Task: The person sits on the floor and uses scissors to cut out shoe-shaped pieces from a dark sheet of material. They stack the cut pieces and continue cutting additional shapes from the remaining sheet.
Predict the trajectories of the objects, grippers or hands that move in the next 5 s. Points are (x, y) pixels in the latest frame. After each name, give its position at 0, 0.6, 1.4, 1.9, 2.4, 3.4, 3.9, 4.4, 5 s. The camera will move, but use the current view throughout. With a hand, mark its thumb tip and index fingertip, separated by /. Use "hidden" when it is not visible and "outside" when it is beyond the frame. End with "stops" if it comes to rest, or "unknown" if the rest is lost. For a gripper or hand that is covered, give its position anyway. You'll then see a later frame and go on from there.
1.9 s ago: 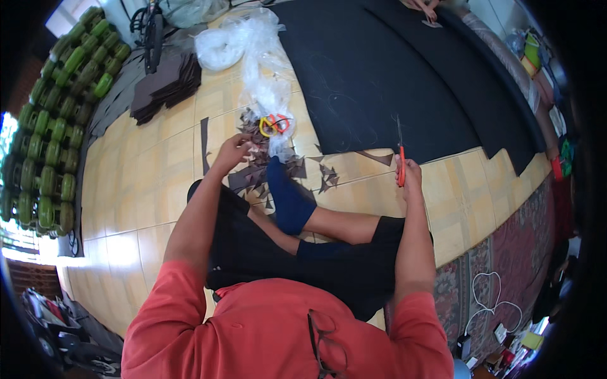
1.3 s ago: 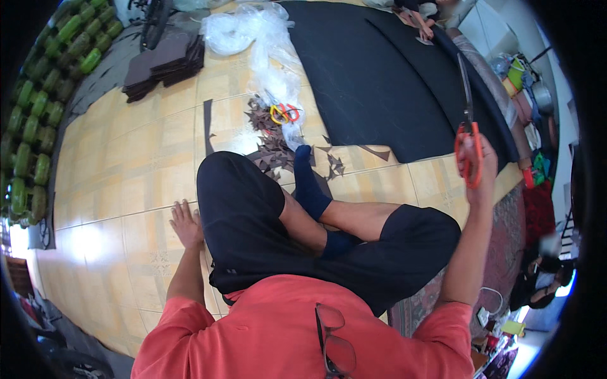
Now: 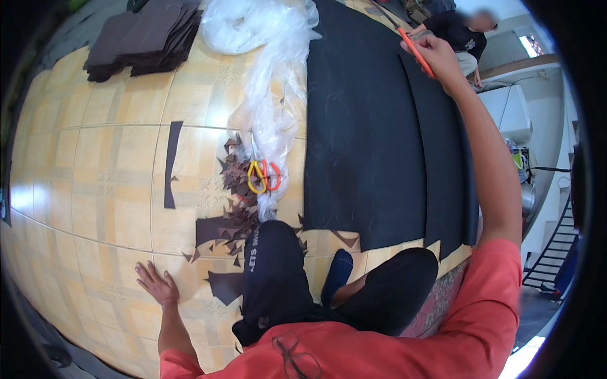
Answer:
orange-handled scissors: (410, 44) (418, 220) (366, 269) (370, 264) (372, 258) (371, 238) (373, 224) (372, 211) (372, 187)
dark sheet with traced shoe outlines: (356, 128) (356, 128) (335, 177) (333, 179) (333, 180) (330, 174) (329, 170) (328, 165) (324, 153)
left hand: (164, 273)/(147, 262) (236, 210)/(232, 204) (360, 241)/(358, 242) (360, 243)/(358, 246) (361, 243)/(359, 246) (364, 241)/(362, 246) (364, 242)/(363, 248) (362, 243)/(358, 250) (359, 247)/(356, 254)
right hand: (402, 46)/(415, 53) (415, 216)/(412, 224) (365, 274)/(364, 281) (369, 268)/(368, 276) (371, 259)/(369, 270) (370, 236)/(364, 249) (373, 219)/(366, 234) (372, 205)/(366, 220) (371, 182)/(365, 198)

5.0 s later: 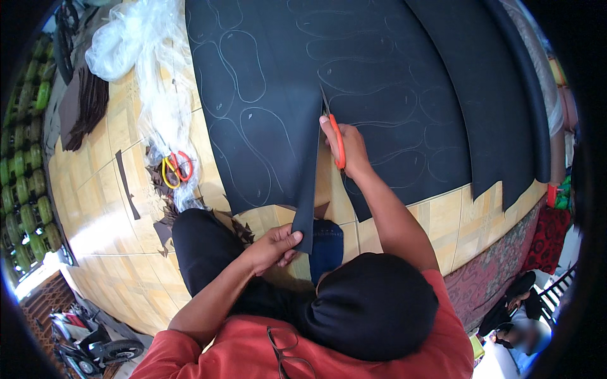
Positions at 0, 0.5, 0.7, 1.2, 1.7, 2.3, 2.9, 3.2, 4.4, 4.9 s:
orange-handled scissors: (333, 125) (331, 117) (330, 119) (327, 109) (317, 79) (307, 45) (295, 15) (293, 17) outside outside
dark sheet with traced shoe outlines: (285, 95) outside stops
left hand: (302, 233)/(304, 242) (309, 174)/(298, 166) (283, 99)/(265, 75) (283, 108)/(262, 82) unknown
right hand: (322, 119)/(332, 143) (321, 111)/(333, 136) (320, 115)/(332, 137) (317, 105)/(328, 125) (307, 74)/(319, 94) (296, 42)/(311, 60) (286, 12)/(300, 31) (283, 13)/(299, 31) outside/(287, 4) outside

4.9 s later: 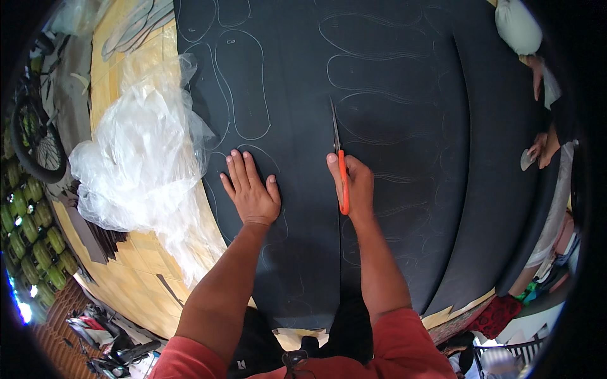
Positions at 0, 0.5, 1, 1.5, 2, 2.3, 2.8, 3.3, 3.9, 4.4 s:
orange-handled scissors: (341, 161) (337, 112) (328, 64) (320, 17) outside outside outside outside (366, 252) (359, 241)
right hand: (330, 154)/(343, 182) (324, 104)/(341, 136) (316, 54)/(331, 90) (307, 8)/(327, 37) outside/(315, 5) outside outside outside (360, 253)/(376, 244) (357, 247)/(372, 239)

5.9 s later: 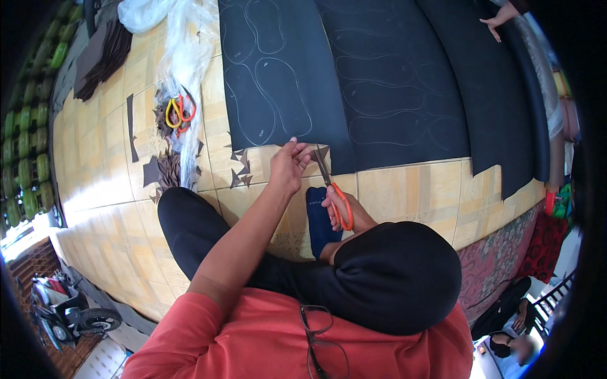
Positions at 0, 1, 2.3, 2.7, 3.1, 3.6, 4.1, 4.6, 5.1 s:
orange-handled scissors: (332, 189) (322, 172) (320, 160) (335, 173) (319, 171) (313, 168) (303, 164) (296, 150) (288, 132)
dark sheet with traced shoe outlines: (280, 74) (280, 84) (277, 81) (274, 70) (270, 77) (271, 87) stops
left hand: (293, 139)/(298, 144) (302, 136)/(305, 142) (291, 145)/(295, 150) (286, 145)/(290, 151) (282, 152)/(287, 157) (276, 156)/(282, 157) (273, 153)/(278, 158) (264, 149)/(268, 156) (254, 148)/(256, 154)
right hand: (329, 187)/(326, 208) (316, 165)/(314, 183) (318, 151)/(313, 177) (336, 157)/(330, 190) (315, 164)/(319, 189) (309, 161)/(311, 186) (295, 159)/(299, 181) (287, 144)/(291, 166) (279, 124)/(281, 148)

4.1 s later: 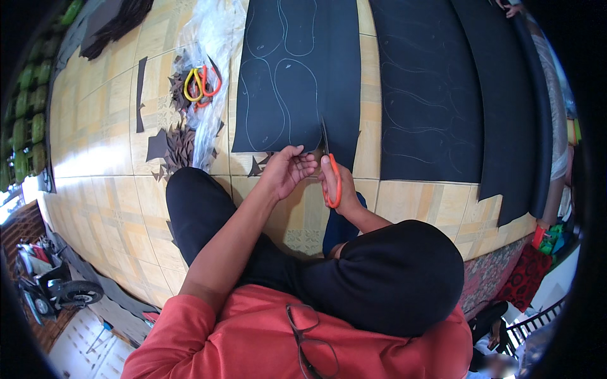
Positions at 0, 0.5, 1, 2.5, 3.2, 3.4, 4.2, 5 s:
orange-handled scissors: (330, 163) (325, 147) (322, 128) (318, 68) (317, 77) (317, 69) (322, 35) (322, 20)
dark sheet with traced shoe outlines: (299, 76) (295, 71) (294, 67) (281, 30) (300, 88) stops
left hand: (299, 147)/(305, 152) (294, 142)/(298, 150) (285, 140)/(288, 147) (256, 133)/(256, 143) (281, 36)/(270, 19) (279, 40)/(270, 21) (278, 45)/(268, 24) (280, 48)/(268, 29)
right hand: (324, 158)/(322, 180) (318, 140)/(316, 163) (315, 118)/(310, 143) (311, 57)/(307, 83) (309, 68)/(312, 92) (308, 62)/(311, 82) (315, 30)/(316, 46) (314, 15)/(316, 31)

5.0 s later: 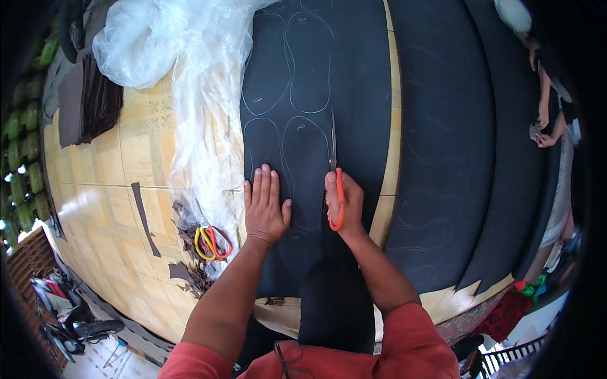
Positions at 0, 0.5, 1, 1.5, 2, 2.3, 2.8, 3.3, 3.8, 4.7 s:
orange-handled scissors: (338, 178) (339, 167) (337, 130) (342, 92) (341, 105) (342, 77) (340, 39) (340, 5) outside outside
left hand: (287, 201)/(272, 172) (288, 206)/(273, 177) (288, 208)/(273, 180) (288, 206)/(274, 178) (292, 65)/(281, 36) (291, 69)/(280, 41) (293, 71)/(281, 42) (293, 75)/(280, 49) (293, 77)/(279, 51) (295, 80)/(281, 54)
right hand: (329, 174)/(330, 192) (329, 162)/(331, 183) (327, 122)/(330, 149) (334, 82)/(334, 110) (331, 99)/(333, 122) (333, 70)/(337, 93) (332, 30)/(335, 55) outside/(337, 20) outside outside

